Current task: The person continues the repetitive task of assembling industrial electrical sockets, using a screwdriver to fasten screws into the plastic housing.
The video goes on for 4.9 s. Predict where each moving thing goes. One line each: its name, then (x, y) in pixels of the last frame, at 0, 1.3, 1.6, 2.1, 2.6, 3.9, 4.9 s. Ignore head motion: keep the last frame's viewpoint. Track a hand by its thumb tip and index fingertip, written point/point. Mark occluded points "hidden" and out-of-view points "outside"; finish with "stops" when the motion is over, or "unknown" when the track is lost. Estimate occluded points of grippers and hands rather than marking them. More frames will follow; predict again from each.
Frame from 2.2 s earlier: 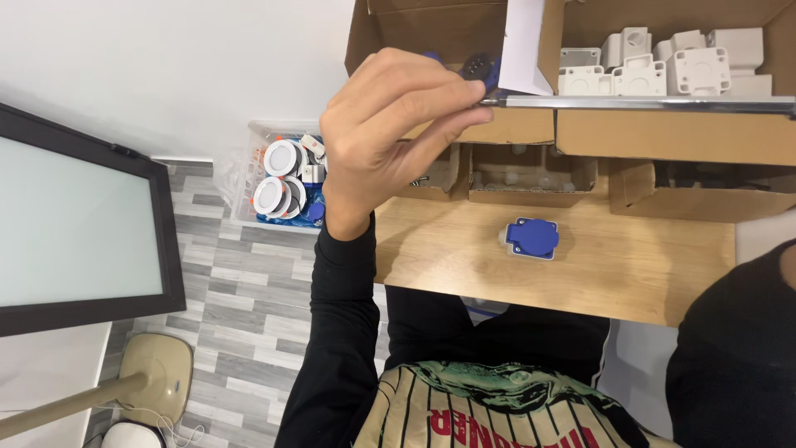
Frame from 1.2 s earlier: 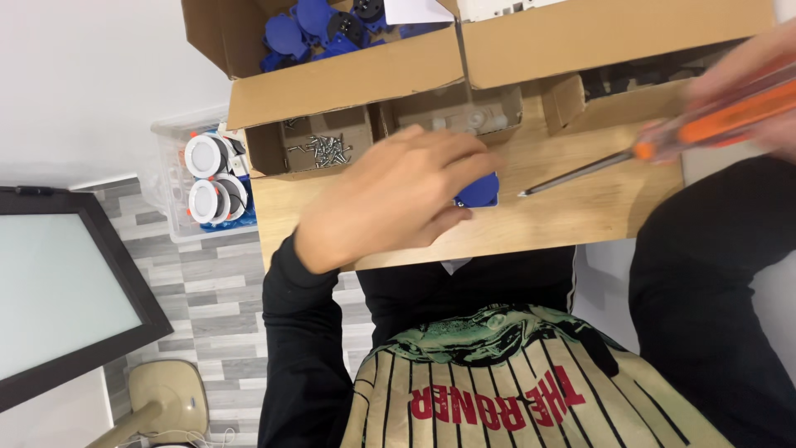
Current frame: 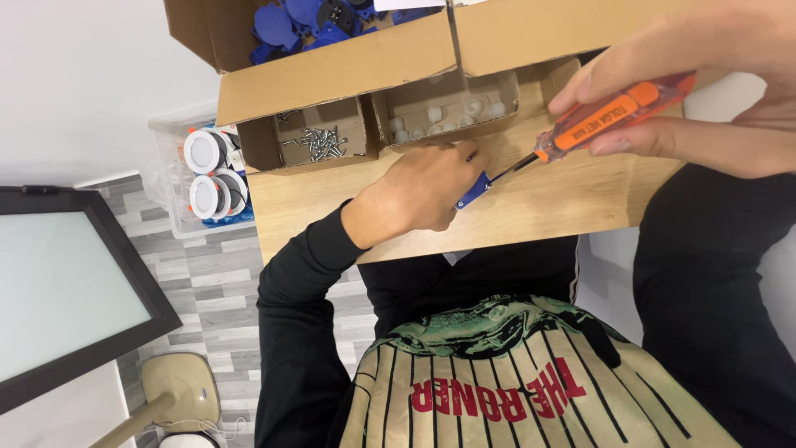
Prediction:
orange-handled screwdriver: (575, 132) (544, 147) (537, 129) (551, 144) (552, 140) (534, 152) (536, 132)
left hand: (438, 196)/(469, 170) (474, 218)/(487, 163) (480, 222)/(489, 162) stops
right hand: (593, 142)/(571, 105) (579, 151)/(523, 142) (508, 158)/(499, 96) (493, 162)/(466, 91) (527, 191)/(493, 126) (516, 214)/(505, 129) (525, 162)/(469, 117)

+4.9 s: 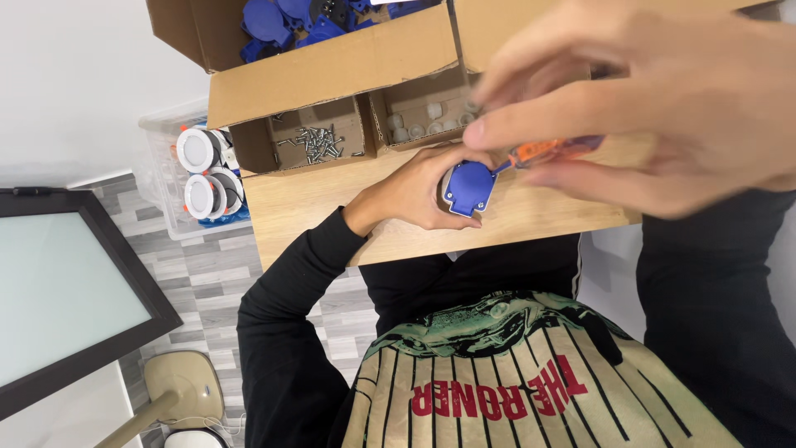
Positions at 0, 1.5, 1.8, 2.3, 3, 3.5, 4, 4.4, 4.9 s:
orange-handled screwdriver: (541, 151) (538, 160) (546, 165) (540, 159) (535, 156) (549, 151) (706, 95) outside outside
white socket housing with blue lid: (469, 187) (470, 188) (468, 188) (469, 187) (471, 189) (475, 188) (465, 196) (385, 192) (383, 95)
left hand: (480, 229)/(492, 168) (480, 230)/(492, 170) (480, 230)/(494, 169) (479, 228)/(491, 168) (483, 230)/(491, 168) (492, 228)/(495, 162) (490, 241)/(489, 171) (418, 250)/(360, 130) (429, 197)/(238, 8)
right hand: (529, 180)/(473, 136) (544, 189)/(505, 157) (504, 188)/(493, 137) (579, 149)/(500, 147) (520, 195)/(537, 162) (536, 192)/(525, 137) (723, 85)/(732, 112) outside/(791, 19) (656, 137)/(684, 31)

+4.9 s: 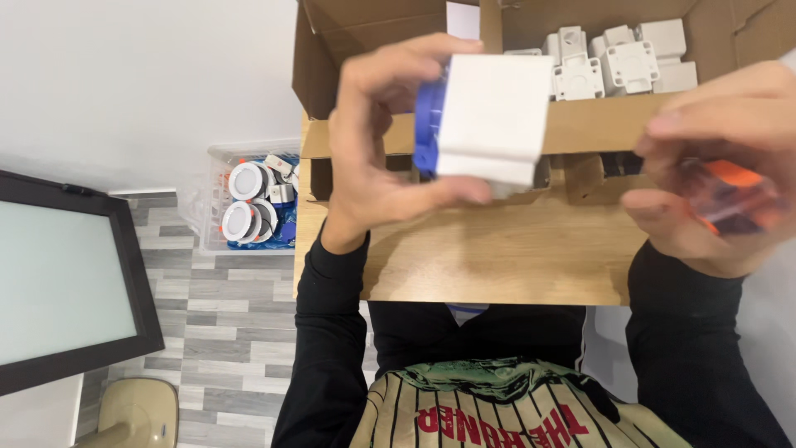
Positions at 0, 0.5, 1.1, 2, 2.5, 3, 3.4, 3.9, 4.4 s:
orange-handled screwdriver: (728, 197) (643, 185) (616, 227) (631, 238) (646, 225) (649, 234) (628, 241) (633, 211) (634, 229)
white socket housing with blue lid: (485, 122) (551, 150) (519, 162) (529, 185) (530, 184) (530, 198) (519, 193) (531, 185) (516, 200)
left hand: (492, 191)/(433, 68) (529, 208)/(508, 155) (516, 216)/(509, 104) (512, 300)/(521, 104) (527, 257)/(527, 164) (523, 224)/(539, 159) (527, 250)/(528, 129) (502, 203)/(534, 194) (517, 288)/(519, 134)
right hand: (634, 187)/(647, 125) (539, 202)/(614, 86) (537, 211)/(569, 163) (588, 196)/(583, 182) (557, 279)/(589, 120) (555, 225)/(588, 152) (580, 198)/(567, 179) (547, 240)/(592, 120) (569, 223)/(557, 150)

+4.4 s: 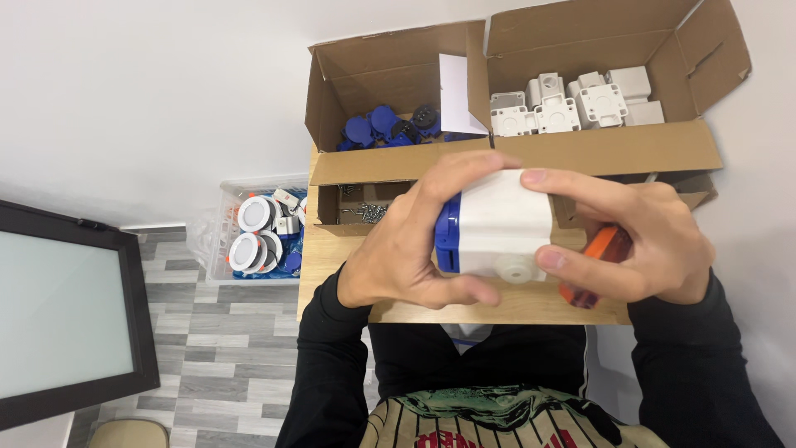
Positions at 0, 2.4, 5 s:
orange-handled screwdriver: (602, 251) (458, 281) (430, 268)
right hand: (546, 248)/(531, 184) (401, 303)/(383, 288) (419, 275)/(425, 268)

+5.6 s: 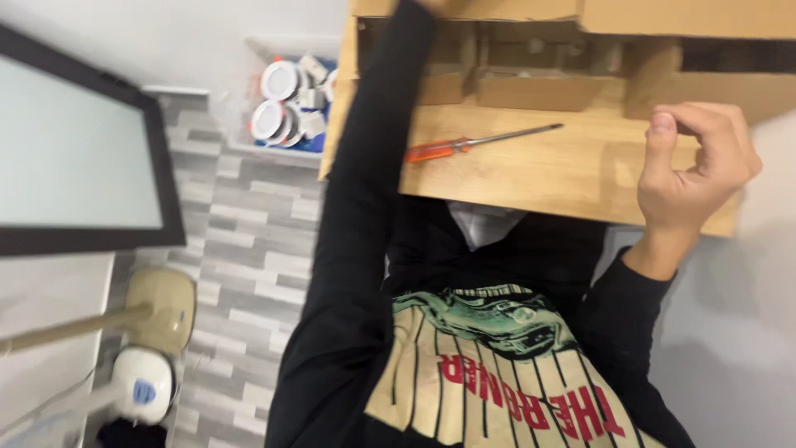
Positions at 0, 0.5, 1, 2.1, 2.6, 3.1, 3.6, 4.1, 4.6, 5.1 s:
blue socket insert with black terminal back: hidden (493, 65) (509, 184) (535, 161) (535, 160) (523, 161) (528, 160) stops
black rubber gasket: hidden hidden hidden hidden hidden hidden (582, 159) (546, 168) (540, 156) (536, 142)
right hand: (666, 111)/(660, 117) (679, 178)/(679, 190) (648, 320)/(674, 323) unknown

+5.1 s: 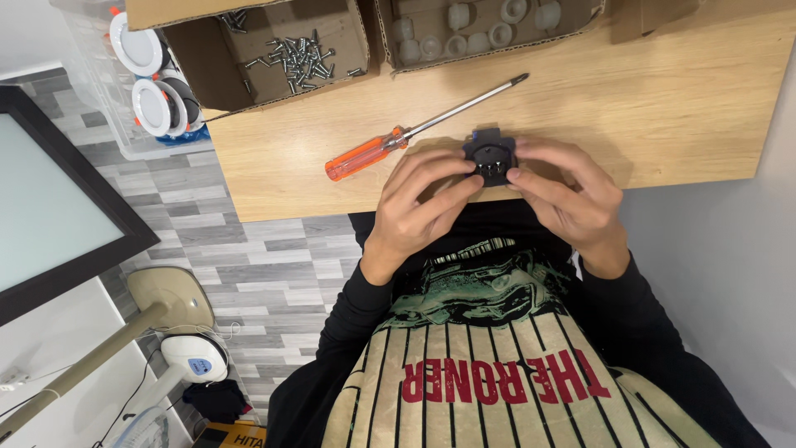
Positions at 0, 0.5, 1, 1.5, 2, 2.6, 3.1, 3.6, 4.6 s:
blue socket insert with black terminal back: (490, 159) (488, 158) (484, 158) (486, 158) (485, 160) (484, 165) (482, 167) (483, 166) (482, 174)
black rubber gasket: (490, 156) (487, 156) (483, 155) (484, 155) (483, 158) (480, 165) (478, 167) (479, 166) (483, 182)
left hand: (477, 178)/(483, 181) (474, 179)/(484, 183) (479, 180)/(481, 176) (475, 177)/(477, 175) (466, 182)/(471, 184) (489, 199)/(464, 169) (492, 187)/(465, 135) (490, 187)/(466, 136) (491, 211)/(473, 149)
right hand: (508, 170)/(503, 170) (502, 173)/(500, 170) (498, 168)/(496, 162) (502, 164)/(497, 166) (505, 168)/(498, 176) (517, 147)/(508, 140) (499, 145)/(497, 143) (498, 141)/(497, 143) (503, 163)/(504, 155)

